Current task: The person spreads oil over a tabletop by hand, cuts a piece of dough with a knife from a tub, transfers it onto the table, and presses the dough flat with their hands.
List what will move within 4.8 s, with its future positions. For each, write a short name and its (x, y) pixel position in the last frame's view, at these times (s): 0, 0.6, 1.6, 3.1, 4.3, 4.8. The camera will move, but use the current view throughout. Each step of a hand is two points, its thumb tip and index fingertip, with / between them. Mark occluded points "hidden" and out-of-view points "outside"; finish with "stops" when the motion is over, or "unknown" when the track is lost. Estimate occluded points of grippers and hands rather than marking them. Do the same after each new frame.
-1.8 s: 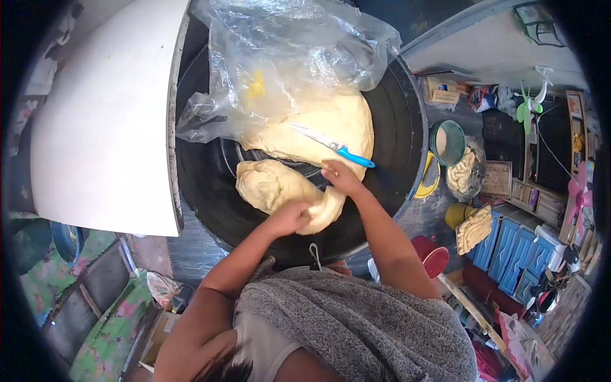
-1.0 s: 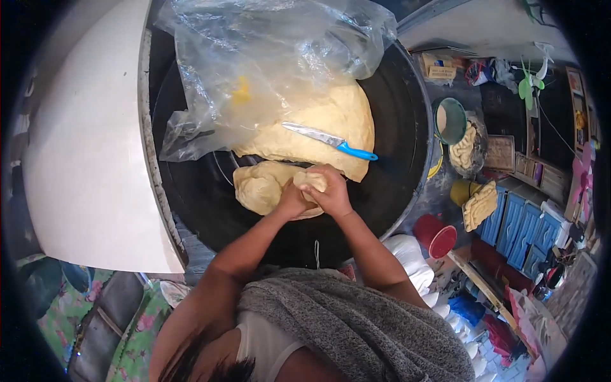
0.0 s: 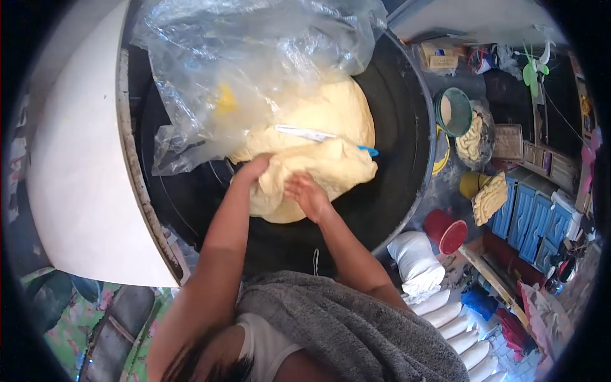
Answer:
cut piece of pale yellow dough: (301, 172) (308, 187) outside (88, 274) (43, 187) (69, 187)
left hand: (279, 161)/(284, 166) (299, 184)/(298, 177) (201, 371)/(194, 336) (79, 272)/(73, 263) (45, 208)/(39, 202) (39, 251)/(36, 246)
right hand: (301, 179)/(294, 174) (319, 188)/(304, 184) outside (97, 255)/(94, 253) (71, 195)/(84, 185) (86, 224)/(93, 215)

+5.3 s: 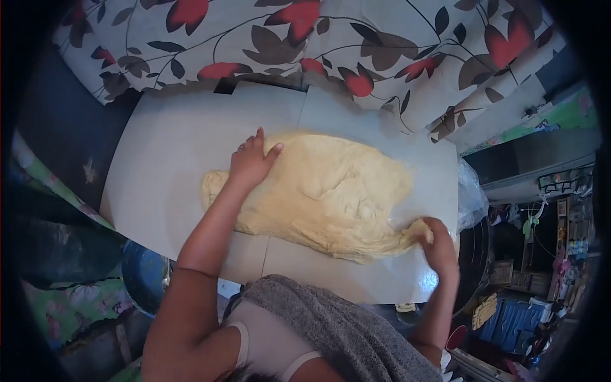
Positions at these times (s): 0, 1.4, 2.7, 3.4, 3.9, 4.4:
cut piece of pale yellow dough: (315, 196) (288, 177) (292, 171) (347, 183) (357, 187) (342, 185)
left hand: (281, 149)/(257, 132) (241, 132)/(233, 112) (349, 187)/(348, 156) (400, 201)/(395, 169) (435, 202)/(430, 171) (424, 205)/(425, 183)
right hand: (417, 235)/(423, 221) (292, 155)/(298, 130) (371, 139)/(377, 122) (403, 182)/(408, 168) (438, 166)/(439, 153) (370, 146)/(364, 127)

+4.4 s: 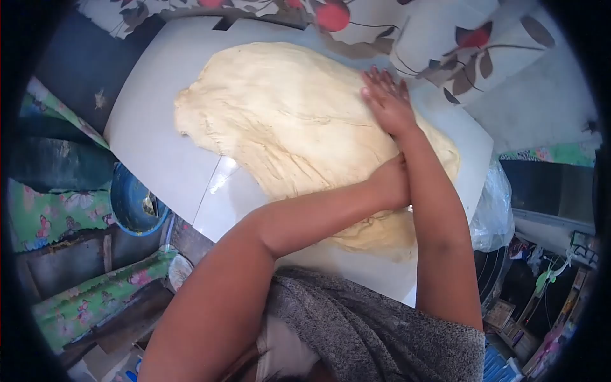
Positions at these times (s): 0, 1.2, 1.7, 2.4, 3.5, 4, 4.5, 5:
cut piece of pale yellow dough: (315, 134) (339, 173) (338, 163) (332, 173) (341, 174) (345, 180) (344, 171) (349, 177)
left hand: (422, 194)/(432, 164) (389, 255)/(388, 214) (415, 242)/(429, 204) (371, 271)/(368, 230) (408, 256)/(413, 230) (415, 234)/(422, 214) (415, 204)/(424, 185) (430, 256)/(431, 237)
right hand: (362, 94)/(364, 73) (460, 274)/(479, 263) (435, 263)/(454, 246) (375, 187)/(402, 162) (419, 266)/(434, 264) (450, 258)/(482, 249) (380, 268)/(403, 249) (391, 295)/(406, 282)

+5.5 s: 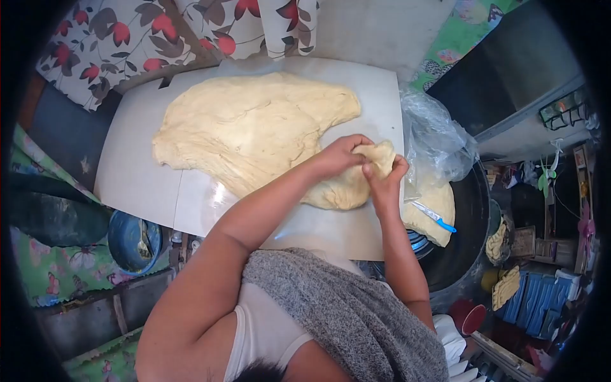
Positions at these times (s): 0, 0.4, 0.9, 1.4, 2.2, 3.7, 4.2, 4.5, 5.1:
cut piece of pale yellow dough: (267, 134) (268, 132) (264, 138) (251, 140) (229, 129) (192, 131) (198, 134) (187, 131) (182, 130)
left hand: (370, 163)/(373, 151) (356, 146)/(357, 131) (335, 200)/(320, 165) (323, 223)/(309, 186) (168, 145)/(150, 157) (181, 110)/(175, 106) (155, 107)/(151, 107) (162, 106)/(153, 95) (154, 126)/(152, 113)
right hand: (366, 165)/(389, 154) (385, 173)/(395, 156) (311, 170)/(313, 143) (292, 159)/(297, 131) (203, 171)/(209, 139) (142, 180)/(142, 155) (159, 124)/(163, 105) (161, 114)/(166, 97) (143, 156)/(141, 134)

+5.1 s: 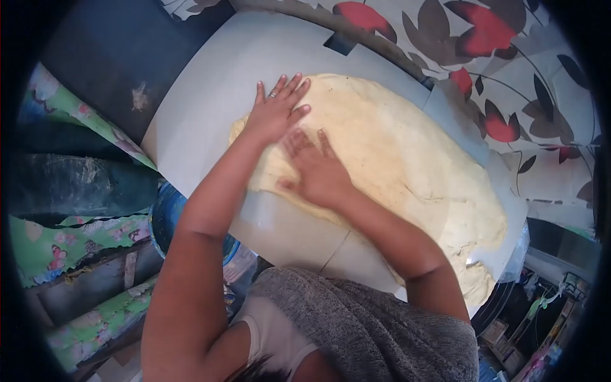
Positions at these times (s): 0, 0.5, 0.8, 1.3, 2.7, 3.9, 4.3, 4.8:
cut piece of pale yellow dough: (372, 167) (363, 180) (372, 189) (371, 198) (397, 219) (409, 223) (417, 227) (438, 269)
left hand: (307, 109)/(306, 83) (305, 103)/(308, 78) (295, 117)/(295, 86) (271, 168)/(270, 135) (396, 278)/(413, 248) (409, 290)/(418, 257) (426, 305)/(447, 291) (440, 322)/(458, 308)
right hand: (287, 168)/(293, 124) (264, 215)/(263, 176) (255, 212)/(257, 177) (360, 187)/(383, 159) (398, 260)/(425, 245) (432, 291)/(452, 276) (456, 295)/(472, 284) (429, 332)/(445, 318)

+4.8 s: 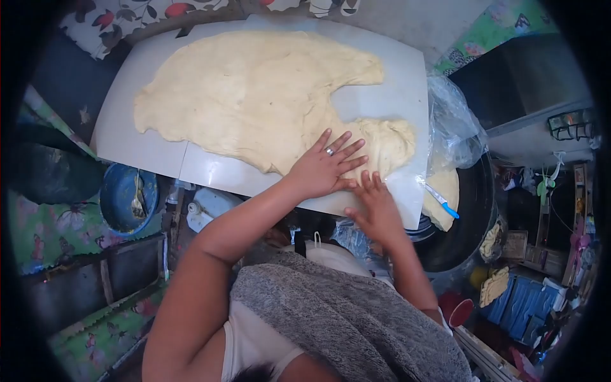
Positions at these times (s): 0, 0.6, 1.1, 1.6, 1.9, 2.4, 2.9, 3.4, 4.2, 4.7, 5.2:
cut piece of pale yellow dough: (272, 103) (277, 104) (274, 104) (288, 105) (287, 106) (289, 103) (297, 106) (290, 104) (285, 102) (270, 104) (278, 98)
left hand: (354, 184)/(365, 154) (371, 214)/(375, 174) (381, 188)/(377, 152) (386, 210)/(394, 170) (386, 210)/(391, 167) (402, 180)/(403, 146) (394, 195)/(408, 179) (395, 198)/(404, 171) (381, 214)/(385, 174) (349, 190)/(344, 156) (342, 94)/(330, 66)
right hand: (349, 204)/(358, 175) (315, 116)/(314, 94) (380, 153)/(391, 125) (366, 136)/(368, 109) (362, 108)/(372, 79) (395, 165)/(411, 140) (388, 116)/(394, 95) (360, 125)/(361, 98) (322, 117)/(330, 88) (320, 109)/(324, 87) (338, 133)/(342, 108)

